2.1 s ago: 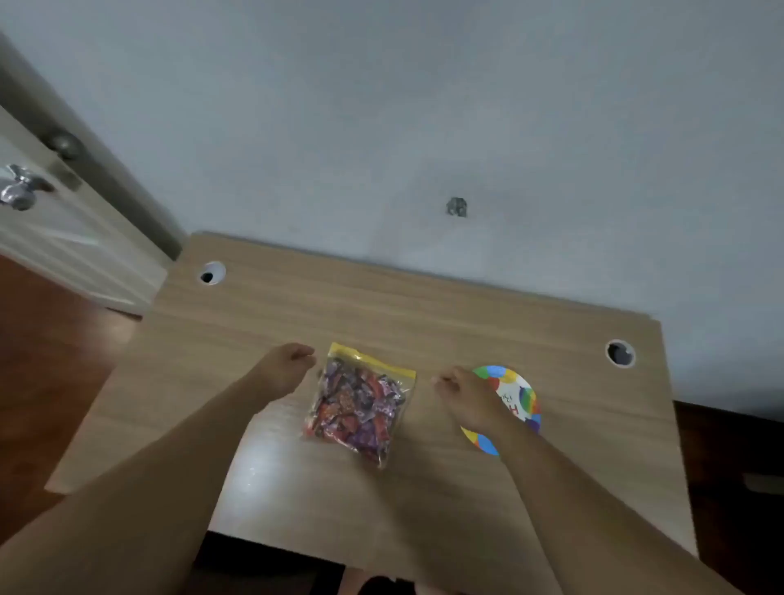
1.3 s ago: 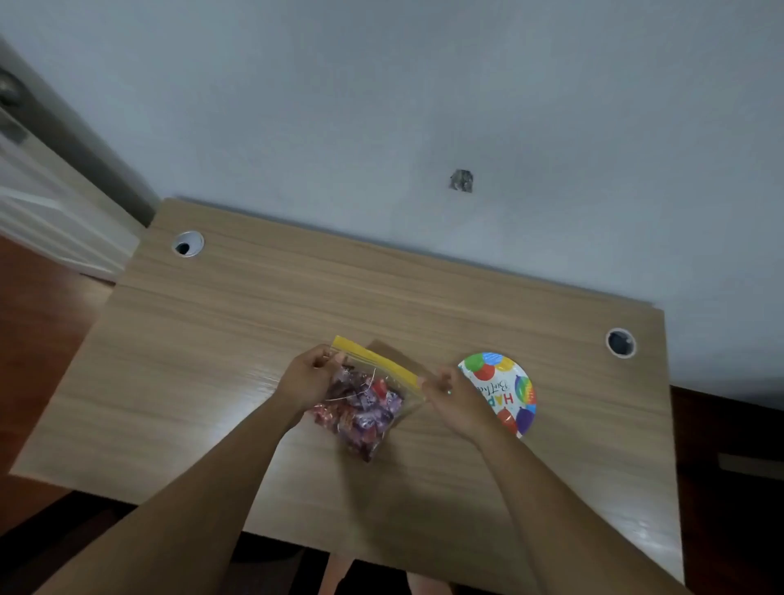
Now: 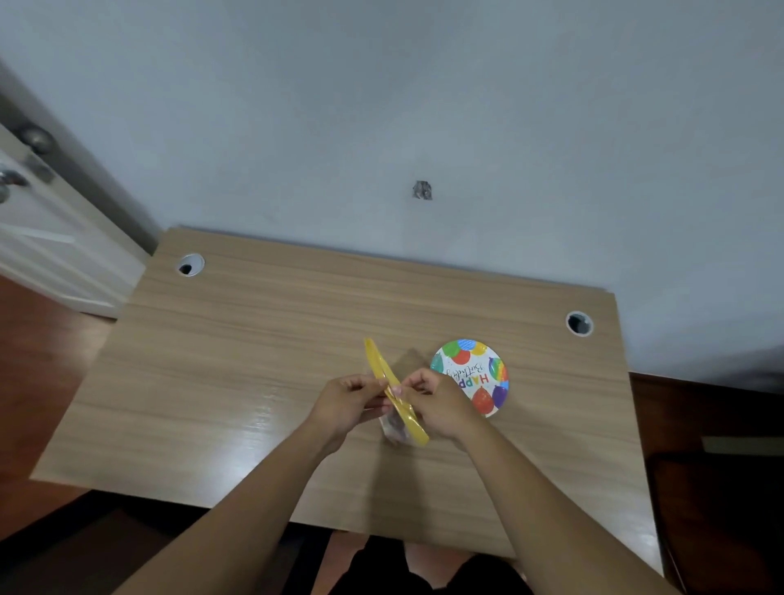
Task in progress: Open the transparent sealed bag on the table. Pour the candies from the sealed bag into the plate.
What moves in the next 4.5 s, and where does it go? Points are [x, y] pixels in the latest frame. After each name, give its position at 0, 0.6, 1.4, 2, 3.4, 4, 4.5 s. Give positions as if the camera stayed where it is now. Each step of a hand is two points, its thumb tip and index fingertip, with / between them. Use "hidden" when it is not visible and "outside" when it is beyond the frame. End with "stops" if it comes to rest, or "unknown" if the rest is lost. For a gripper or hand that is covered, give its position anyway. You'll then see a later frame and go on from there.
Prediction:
clear zip bag with yellow seal: [397, 402] [398, 401] [416, 403] [428, 403] [482, 419] [476, 422] [479, 432]
pile of red and purple wrapped candies: [396, 426] [400, 425] [413, 397] [431, 397] [481, 447] stops
left hand: [384, 385]/[388, 392] [385, 386]/[391, 398] [371, 394]/[367, 417] [354, 405]/[385, 364] [450, 382]/[461, 388] [451, 377]/[452, 387] [460, 398]/[452, 410]
right hand: [391, 390]/[401, 395] [409, 384]/[414, 387] [461, 364]/[463, 366] [455, 367]/[461, 369] [506, 397]/[496, 391] [491, 402]/[484, 402] [495, 410]/[485, 412]

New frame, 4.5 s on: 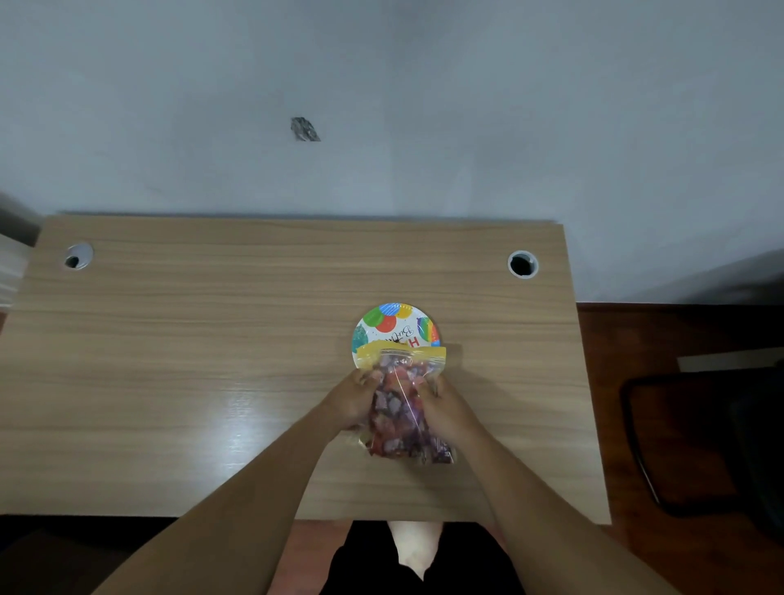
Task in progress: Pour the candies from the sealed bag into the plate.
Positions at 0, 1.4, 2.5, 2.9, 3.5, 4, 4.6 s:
pile of red and purple wrapped candies: [403, 415] [403, 401] [398, 340] stops
left hand: [380, 369]/[379, 380] [384, 387]/[386, 392] [383, 389]/[382, 396] [387, 389]/[380, 390] [387, 412]/[381, 397] [387, 399]/[388, 408] [375, 382]/[383, 390]
right hand: [417, 377]/[411, 379] [429, 388]/[424, 393] [425, 396]/[421, 400] [427, 394]/[425, 407] [423, 396]/[422, 391] [422, 398]/[421, 406] [423, 401]/[419, 403]

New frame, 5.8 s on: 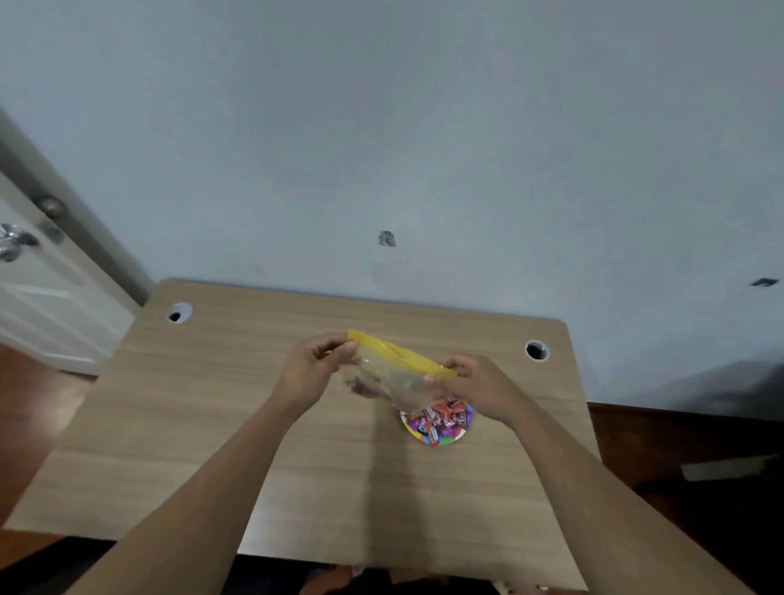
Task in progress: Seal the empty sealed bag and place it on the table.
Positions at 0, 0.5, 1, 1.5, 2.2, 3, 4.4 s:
clear zip bag with yellow seal: [392, 374] [369, 368] [358, 367] [352, 366] [305, 336] [305, 353] [332, 382]
left hand: [352, 348]/[357, 347] [351, 343]/[347, 344] [345, 335]/[341, 336] [321, 325]/[321, 325] [247, 293]/[249, 296] [243, 315]/[244, 318] [311, 355]/[317, 351]
right hand: [428, 380]/[431, 378] [378, 364]/[383, 348] [343, 335]/[364, 343] [325, 330]/[350, 337] [324, 332]/[347, 338] [332, 344]/[361, 351] [440, 375]/[440, 374]

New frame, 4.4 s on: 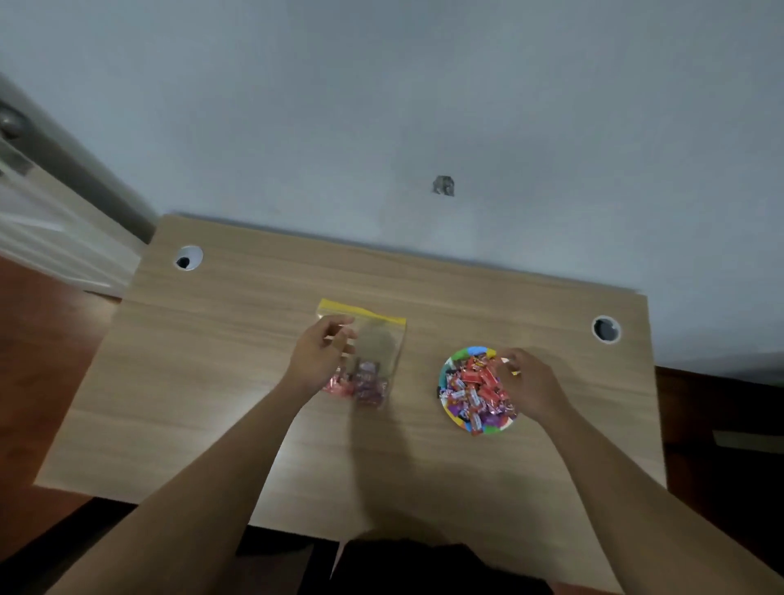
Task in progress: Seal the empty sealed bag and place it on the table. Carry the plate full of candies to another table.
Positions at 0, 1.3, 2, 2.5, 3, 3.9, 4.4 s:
colorful birthday paper plate: [479, 390] [476, 390] [480, 405] [496, 413] [564, 447] outside outside
pile of red and purple wrapped candies: [478, 391] [477, 388] [481, 403] [499, 412] [568, 448] outside outside
left hand: [343, 335]/[350, 328] [494, 412]/[449, 372] [452, 395]/[448, 402] [466, 403]/[460, 411] [538, 425]/[535, 434] outside outside
right hand: [495, 367]/[494, 362] [518, 408]/[518, 409] [526, 418]/[523, 415] [547, 440]/[543, 437] [627, 501]/[621, 494] outside outside

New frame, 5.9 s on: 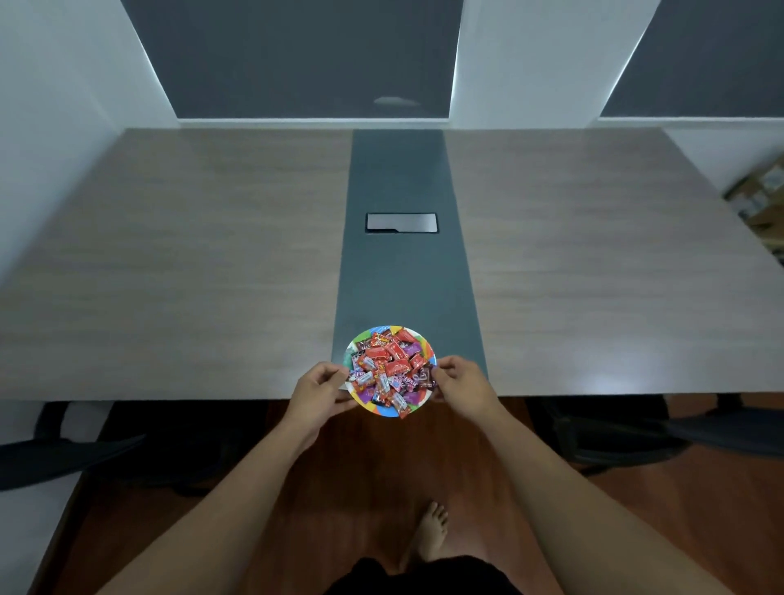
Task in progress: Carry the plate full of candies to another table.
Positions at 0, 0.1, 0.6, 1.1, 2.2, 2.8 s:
colorful birthday paper plate: [391, 371] [397, 352] [409, 280] [404, 230] [401, 222] [400, 221]
pile of red and purple wrapped candies: [391, 369] [397, 351] [409, 280] [404, 230] [401, 222] [400, 221]
left hand: [345, 370]/[349, 378] [354, 351]/[357, 360] [372, 276]/[375, 283] [372, 225]/[375, 230] [377, 224]/[377, 228] [370, 221]/[370, 229]
right hand: [436, 371]/[432, 375] [442, 352]/[438, 355] [448, 283]/[446, 287] [435, 235]/[435, 239] [425, 223]/[423, 223] [429, 230]/[428, 232]

